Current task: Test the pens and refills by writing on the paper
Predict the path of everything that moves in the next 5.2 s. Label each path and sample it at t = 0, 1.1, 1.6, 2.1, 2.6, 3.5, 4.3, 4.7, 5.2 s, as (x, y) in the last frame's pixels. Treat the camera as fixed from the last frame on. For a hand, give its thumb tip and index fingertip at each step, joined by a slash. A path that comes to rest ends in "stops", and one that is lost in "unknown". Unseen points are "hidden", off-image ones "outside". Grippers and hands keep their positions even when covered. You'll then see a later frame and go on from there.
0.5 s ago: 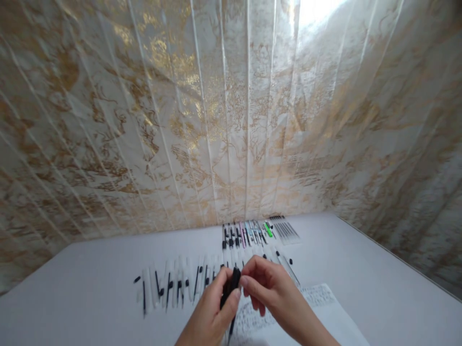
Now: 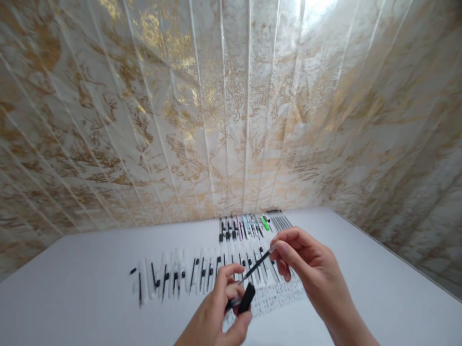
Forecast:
black retractable pen: (242, 301) (236, 300) (233, 302) (248, 276) (237, 289) (232, 283) (232, 279) (234, 284) (239, 281)
left hand: (244, 315)/(242, 274) (256, 317)/(244, 272) (251, 317)/(239, 270) (241, 317)/(236, 274) (229, 318)/(230, 266) (235, 298)/(229, 280) (228, 293)/(228, 259) (229, 296)/(228, 255) (220, 287)/(225, 294)
right hand: (278, 241)/(277, 247) (264, 275)/(255, 283) (242, 303)/(236, 301) (265, 265)/(262, 265) (243, 291)/(241, 294) (242, 281)/(246, 289) (237, 284)/(238, 284) (237, 290)/(235, 285) (249, 265)/(258, 282)

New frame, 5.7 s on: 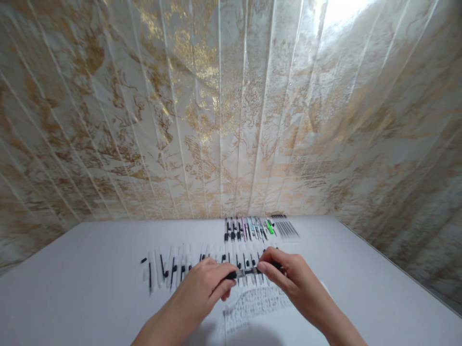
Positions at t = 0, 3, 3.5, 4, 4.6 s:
black retractable pen: (248, 272) (286, 330) (294, 325) (252, 307) (295, 225)
right hand: (258, 263)/(264, 276) (259, 319)/(265, 334) (262, 312)/(259, 313) (247, 303)/(247, 313) (296, 230)/(298, 228)

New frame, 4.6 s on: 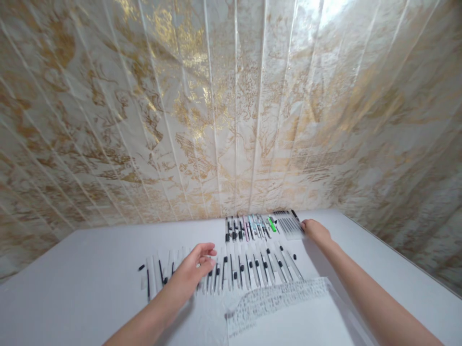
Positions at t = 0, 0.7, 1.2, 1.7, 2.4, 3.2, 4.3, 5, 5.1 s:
black retractable pen: (298, 221) (311, 228) stops
clear pen with black grip: (227, 231) hidden hidden (219, 219) (199, 245) (207, 250) (284, 235) (284, 240) (283, 240)
thin black pen refill: hidden hidden hidden hidden (203, 232) (215, 242) (238, 272) stops
left hand: (211, 256)/(214, 249) (233, 229)/(229, 223) unknown
right hand: (299, 227)/(301, 224) (315, 223)/(313, 218) (322, 224)/(318, 219) (318, 223)/(312, 217) (227, 226)/(229, 220) (226, 219)/(221, 220) (300, 221)/(299, 229) stops

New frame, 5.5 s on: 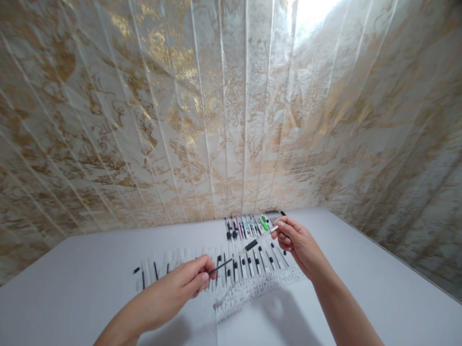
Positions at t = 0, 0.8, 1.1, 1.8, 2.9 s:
clear pen with black grip: (262, 238) (226, 249) (226, 253) (231, 245) (230, 242)
left hand: (212, 273)/(214, 284) (205, 251)/(210, 228) (210, 262)/(216, 232) (209, 246)/(205, 252) (208, 246)/(206, 245)
right hand: (276, 221)/(275, 226) (248, 244)/(250, 245) (247, 247)/(248, 247) (250, 237)/(254, 247) (251, 240)/(255, 248)

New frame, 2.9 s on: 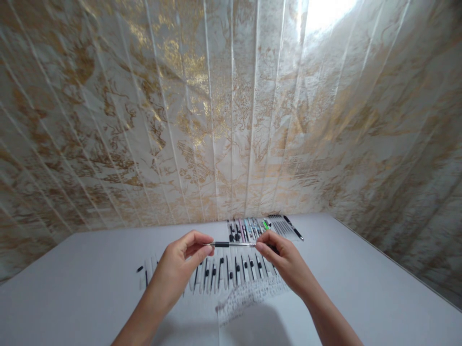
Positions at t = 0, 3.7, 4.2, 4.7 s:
clear pen with black grip: (235, 244) (282, 300) (259, 320) (229, 345)
right hand: (256, 243)/(259, 251) (254, 299)/(256, 307) unknown

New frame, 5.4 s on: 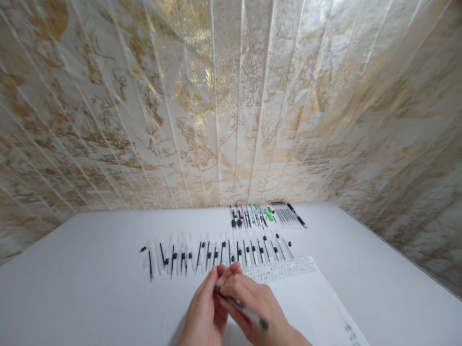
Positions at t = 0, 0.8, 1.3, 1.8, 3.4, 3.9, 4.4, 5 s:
clear pen with black grip: (242, 308) (254, 281) (305, 210) (298, 214) (302, 214) stops
clear pen with black grip: (233, 217) (233, 217) (233, 217) (233, 217) hidden (226, 203) (231, 220) (248, 278)
right hand: (227, 298)/(219, 299) (232, 290)/(227, 290) (300, 208)/(299, 208) (299, 212)/(299, 212) (270, 276)/(262, 274) (270, 276)/(261, 274) (269, 276)/(261, 276) (252, 258)/(250, 267)

